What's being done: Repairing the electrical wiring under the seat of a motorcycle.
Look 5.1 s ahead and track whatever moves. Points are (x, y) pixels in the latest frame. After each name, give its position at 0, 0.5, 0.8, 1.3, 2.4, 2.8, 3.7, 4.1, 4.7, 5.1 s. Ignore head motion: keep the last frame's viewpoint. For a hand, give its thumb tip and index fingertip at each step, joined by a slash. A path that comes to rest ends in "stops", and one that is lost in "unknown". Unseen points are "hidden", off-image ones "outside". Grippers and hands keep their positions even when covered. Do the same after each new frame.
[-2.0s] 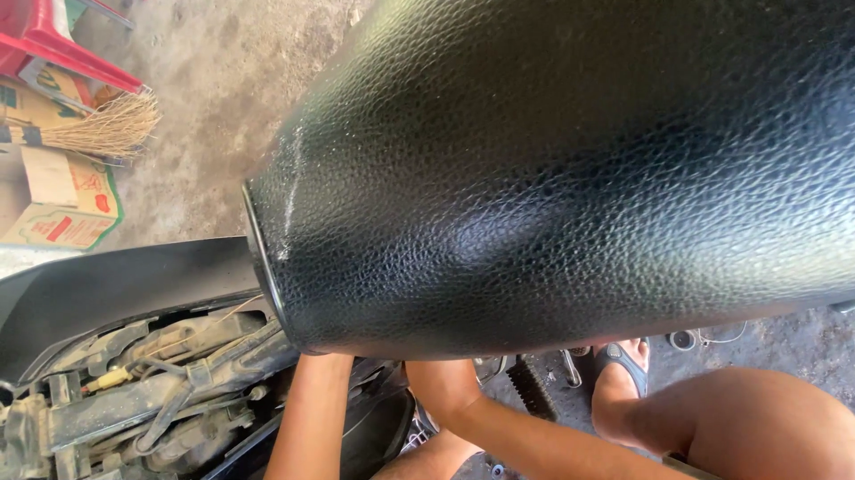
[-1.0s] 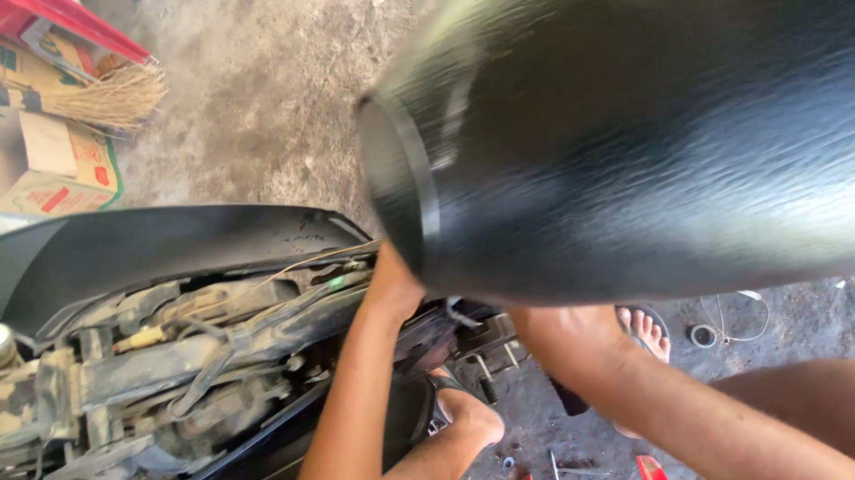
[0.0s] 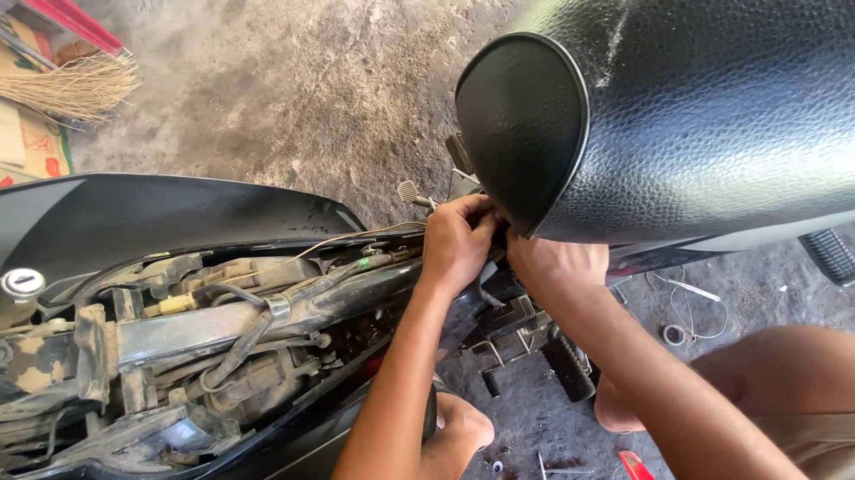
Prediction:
left hand: (499, 210)/(498, 200) (491, 221)/(498, 214) (473, 228)/(473, 217) unknown
right hand: (515, 223)/(526, 227) (525, 287)/(521, 262) (485, 317)/(499, 261) (475, 333)/(476, 284) (473, 341)/(468, 304) (472, 336)/(466, 301) (468, 337)/(467, 307) (469, 329)/(466, 293) stops

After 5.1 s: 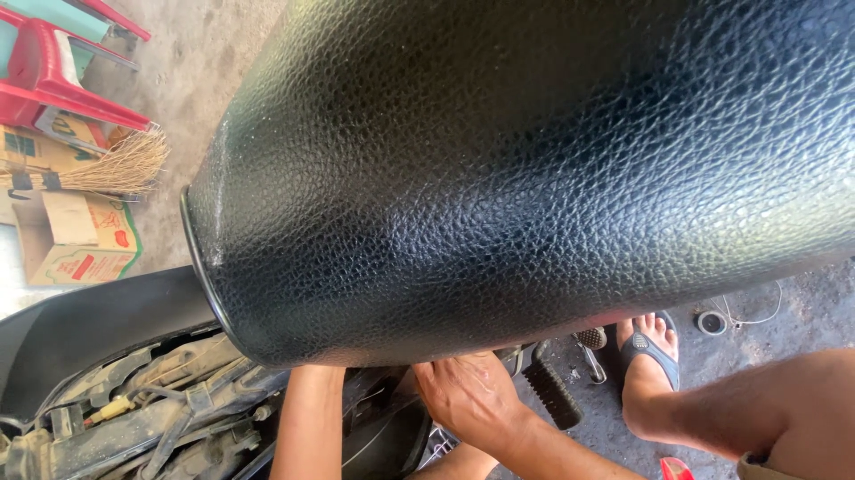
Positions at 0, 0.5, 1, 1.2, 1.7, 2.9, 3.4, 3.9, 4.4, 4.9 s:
thin yellow-brown wire: hidden hidden hidden hidden hidden (296, 292) (302, 289) (303, 286) (289, 296) (273, 305)
left hand: (392, 288)/(384, 267) (395, 287)/(386, 265) (398, 286)/(388, 264) (399, 286)/(388, 263) (417, 277)/(403, 250) (427, 263)/(414, 246) (424, 254)/(428, 245) (421, 250)/(420, 255) (416, 271)/(406, 242) (414, 273)/(405, 264)
right hand: (425, 374)/(417, 337) (424, 379)/(418, 342) (425, 380)/(418, 340) (425, 382)/(417, 344) (422, 382)/(414, 351) (451, 262)/(450, 246) (469, 277)/(467, 254) (471, 274)/(463, 250) (464, 281)/(460, 260) (476, 278)/(480, 271)

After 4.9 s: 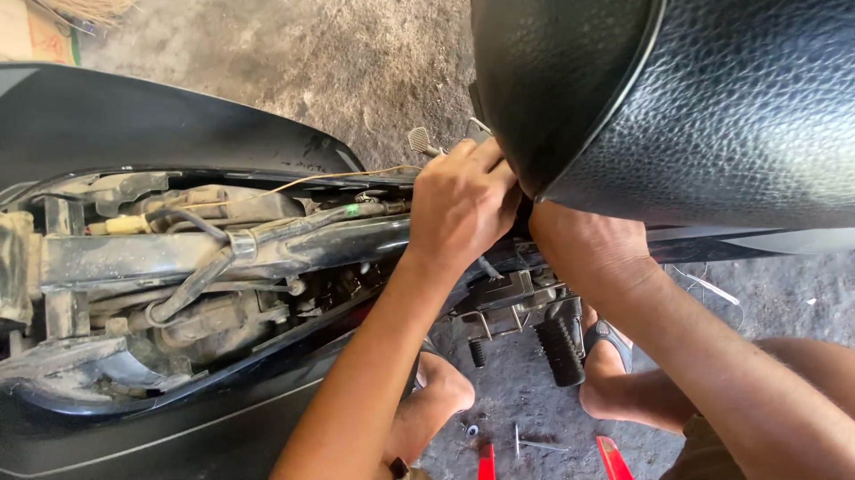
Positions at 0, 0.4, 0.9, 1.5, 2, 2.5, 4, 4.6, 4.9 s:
thin yellow-brown wire: (347, 175) (352, 180) (359, 176) (357, 181) (344, 182) (344, 185) (331, 180) (306, 176) (322, 167)
left hand: (512, 187)/(511, 173) (516, 178)/(515, 176) (504, 195)/(502, 193) (508, 190)/(507, 168) (500, 171)/(486, 144) (473, 190)/(473, 171) (473, 188)/(465, 151) (456, 175)/(450, 144) (489, 206)/(487, 166)
right hand: (551, 216)/(554, 211) (558, 219)/(553, 200) (555, 220)/(554, 203) (558, 241)/(543, 200) (533, 264)/(548, 226) (564, 281)/(550, 244) (524, 278)/(516, 241) (522, 272)/(509, 241) (521, 258)/(510, 223)

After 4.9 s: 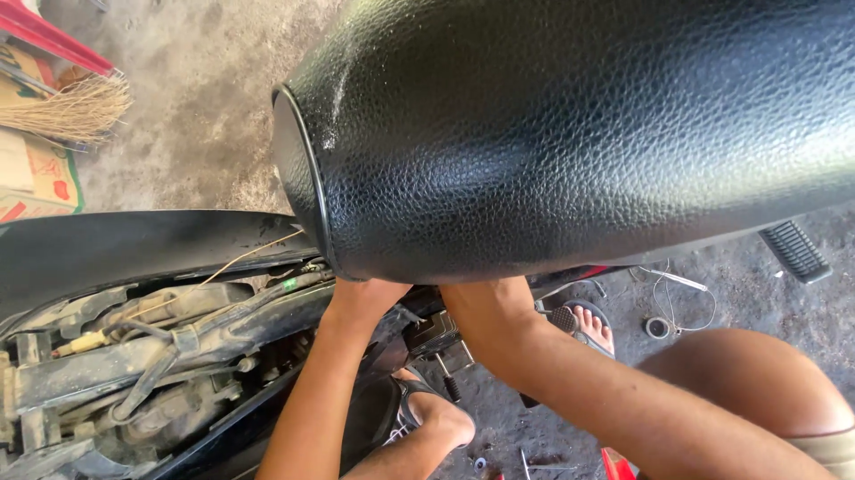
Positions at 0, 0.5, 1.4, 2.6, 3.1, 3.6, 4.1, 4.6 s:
thin yellow-brown wire: (256, 249) (260, 254) (258, 257) (252, 265) (247, 264) (262, 260) (244, 274) (232, 285)
left hand: (424, 250)/(411, 217) (398, 246)/(397, 224) (424, 251)/(393, 218) (394, 252)/(391, 230) (384, 254)/(389, 238) (391, 248)/(397, 231) (381, 264)/(373, 236) (370, 259)/(359, 232)
right hand: (463, 293)/(449, 261) (467, 299)/(450, 263) (464, 297)/(451, 268) (485, 332)/(470, 296) (485, 330)/(462, 289) (426, 329)/(426, 314) (419, 285)/(404, 318) (412, 305)/(393, 322)

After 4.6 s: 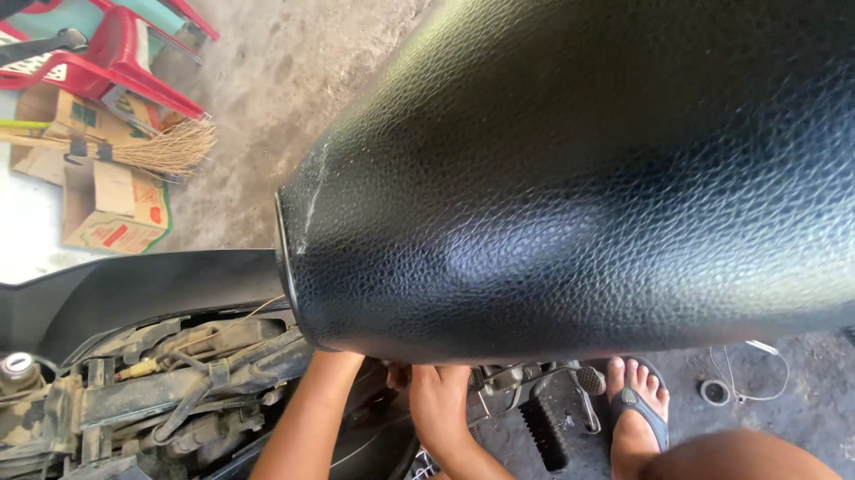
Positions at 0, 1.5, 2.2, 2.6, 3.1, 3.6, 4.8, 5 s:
thin yellow-brown wire: (267, 304) hidden hidden hidden hidden hidden (342, 342) (345, 342)
left hand: (390, 286)/(383, 260) (354, 309)/(349, 289) (359, 307)/(354, 290) (360, 308)/(356, 291) (362, 309)/(358, 293) (401, 293)/(395, 276) (374, 399)/(380, 367) (363, 399)/(363, 360)
right hand: (414, 340)/(396, 355) (419, 355)/(413, 350) (411, 358)/(404, 353) (406, 369)/(399, 359) (404, 361)/(396, 369) (388, 376)/(393, 372) (419, 347)/(416, 332) (433, 363)/(426, 328)

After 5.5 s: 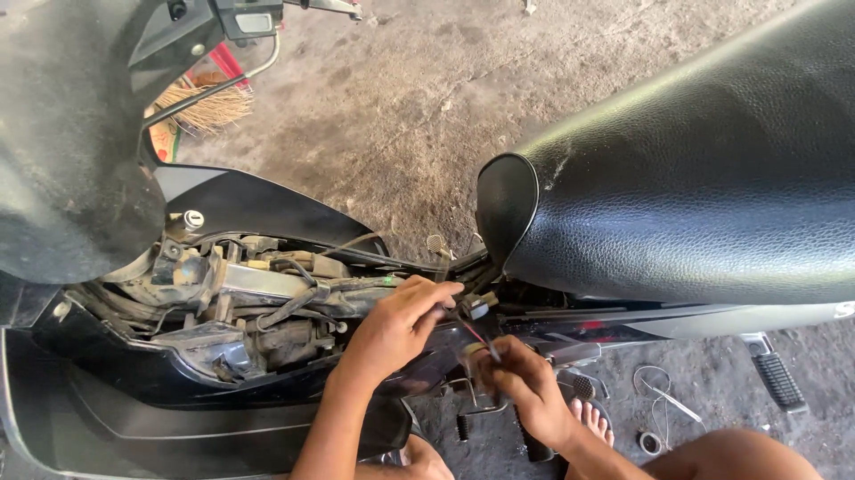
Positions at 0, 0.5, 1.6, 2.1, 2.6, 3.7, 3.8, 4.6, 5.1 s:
thin yellow-brown wire: (441, 280) (442, 293) (447, 295) (454, 289) (467, 289) (456, 288) (456, 289) (478, 276) (470, 275)
short bundle of coloured wires: (481, 349) (491, 352) (495, 373) (492, 379) (504, 369) (490, 357) (492, 359) (500, 343) (485, 298)
left hand: (443, 314)/(457, 284) (442, 328)/(449, 315) (461, 351)/(463, 341) (475, 339)/(478, 328) (483, 340)/(468, 331) (483, 340)/(488, 337) (485, 337)/(487, 333) (511, 414)/(519, 380) (497, 368)/(508, 361)
right hand: (494, 371)/(483, 361) (510, 353)/(499, 361) (502, 358)/(485, 363) (495, 371)/(479, 371) (509, 360)/(489, 355) (498, 354)/(490, 350) (500, 350)/(491, 350) (503, 317)/(489, 327) (518, 292)/(488, 287)

